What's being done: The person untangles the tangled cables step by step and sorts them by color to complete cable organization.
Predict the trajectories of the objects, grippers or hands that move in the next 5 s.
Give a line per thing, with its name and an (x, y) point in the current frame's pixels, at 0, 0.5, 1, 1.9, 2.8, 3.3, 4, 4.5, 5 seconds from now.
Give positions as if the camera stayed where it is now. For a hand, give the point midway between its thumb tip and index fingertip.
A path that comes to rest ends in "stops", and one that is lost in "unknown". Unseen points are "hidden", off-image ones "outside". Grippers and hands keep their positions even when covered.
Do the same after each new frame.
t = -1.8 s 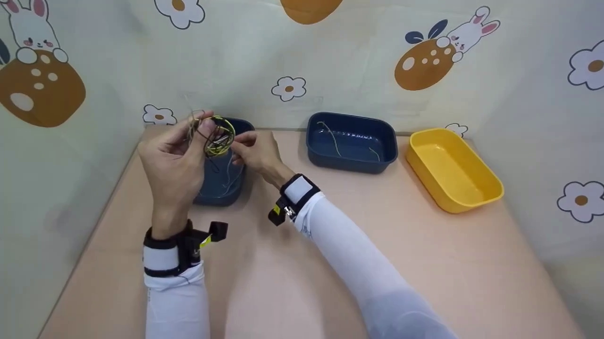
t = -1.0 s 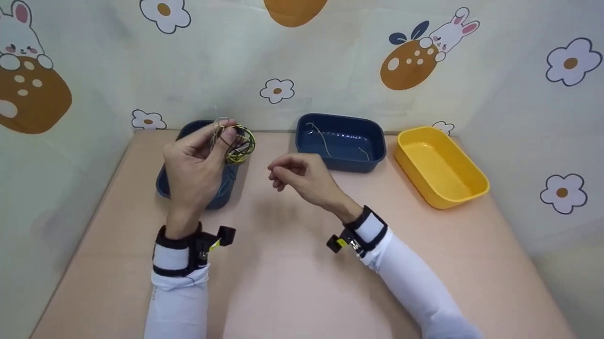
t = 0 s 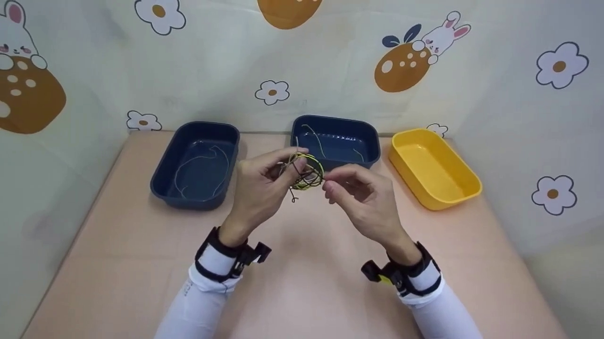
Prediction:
tangled cable bundle: (304, 172) (315, 180) (315, 179) (301, 185) (302, 192) (313, 200) (312, 184) (309, 184) (303, 177)
yellow cable: hidden hidden (327, 167) (330, 168) (330, 177) (332, 178) (335, 178) (339, 176) (335, 173)
left hand: (302, 159) (313, 168) (311, 167) (305, 174) (307, 185) (320, 192) (325, 186) (324, 187) (314, 178)
right hand: (323, 186) (328, 185) (334, 182) (346, 174) (346, 176) (325, 194) (334, 181) (337, 182) (339, 181)

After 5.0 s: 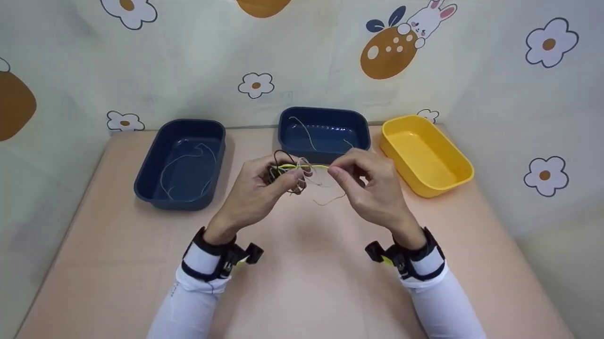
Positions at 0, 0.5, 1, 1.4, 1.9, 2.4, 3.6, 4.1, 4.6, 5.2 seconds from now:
tangled cable bundle: (288, 172) (259, 163) (264, 172) (268, 174) (215, 153) (204, 160) (246, 175) (238, 162) (240, 155) (251, 155)
yellow cable: (321, 167) (328, 142) (326, 146) (329, 151) (302, 148) (295, 159) (316, 171) (348, 108) (323, 124) (315, 135)
left hand: (300, 173) (270, 162) (278, 162) (286, 175) (232, 146) (221, 161) (262, 179) (256, 158) (248, 144) (257, 142)
right hand: (326, 175) (350, 159) (344, 160) (342, 163) (345, 171) (346, 172) (330, 186) (351, 121) (326, 128) (323, 140)

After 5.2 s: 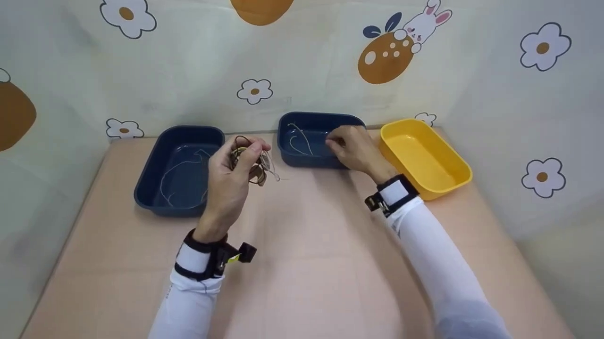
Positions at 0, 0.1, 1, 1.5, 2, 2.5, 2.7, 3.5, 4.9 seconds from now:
tangled cable bundle: (251, 162) (255, 164) (294, 197) (279, 185) (269, 177) (270, 181) (273, 184) (273, 178) (271, 175)
black cable: hidden hidden (315, 190) (319, 180) (315, 167) (320, 171) (319, 171) (304, 173) (310, 179)
left hand: (257, 149) (262, 149) (312, 204) (298, 190) (283, 178) (284, 186) (286, 189) (288, 183) (277, 178)
right hand: (322, 145) (322, 148) (313, 192) (333, 173) (351, 150) (340, 162) (340, 158) (307, 175) (320, 185)

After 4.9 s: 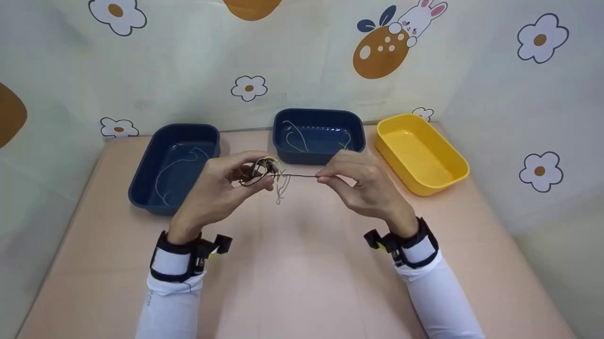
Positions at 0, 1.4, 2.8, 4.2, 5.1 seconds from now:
tangled cable bundle: (264, 172) (265, 169) (254, 152) (289, 163) (280, 158)
black cable: (304, 176) (325, 170) (430, 131) (418, 160) (418, 160)
left hand: (270, 176) (272, 169) (259, 146) (290, 162) (278, 157)
right hand: (314, 182) (321, 177) (419, 125) (303, 181) (312, 172)

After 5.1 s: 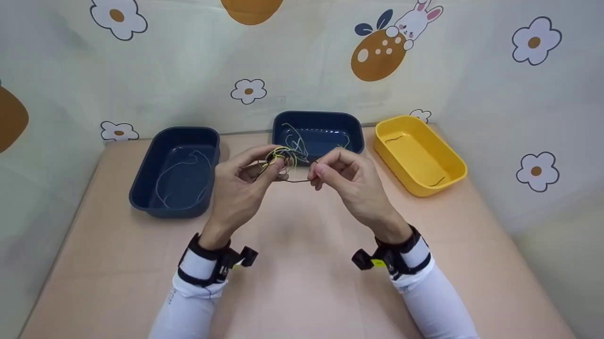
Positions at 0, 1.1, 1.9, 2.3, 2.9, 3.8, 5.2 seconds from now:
tangled cable bundle: (280, 160) (268, 155) (267, 154) (275, 157) (252, 150) (244, 153) (249, 151)
black cable: (300, 181) (326, 159) (305, 166) (296, 172) (302, 169) (329, 155) (327, 161)
left hand: (278, 159) (264, 153) (262, 151) (272, 152) (249, 143) (242, 149) (246, 146)
right hand: (312, 174) (339, 153) (325, 167) (294, 180) (308, 177) (328, 162) (319, 170)

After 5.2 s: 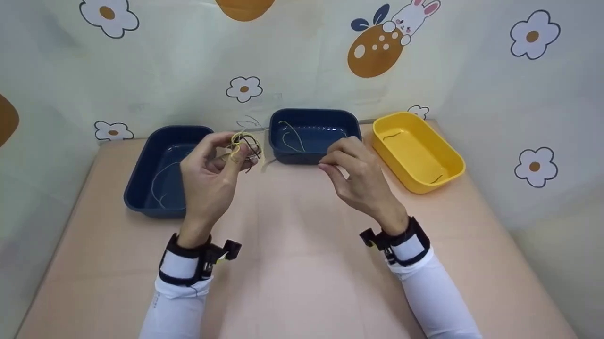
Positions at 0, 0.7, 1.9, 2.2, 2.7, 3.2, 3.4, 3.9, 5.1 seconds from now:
tangled cable bundle: (244, 151) (249, 151) (259, 155) (264, 156) (275, 164) (279, 174) (276, 173) (279, 175) (261, 172)
black cable: (319, 164) (405, 109) (407, 157) (401, 159) stops
left hand: (242, 145) (244, 146) (256, 150) (262, 154) (272, 161) (280, 170) (279, 165) (286, 167) (278, 170)
right hand: (316, 168) (398, 114) (406, 158) (383, 145) (321, 161) (303, 160) (304, 164) (306, 164) (308, 170)

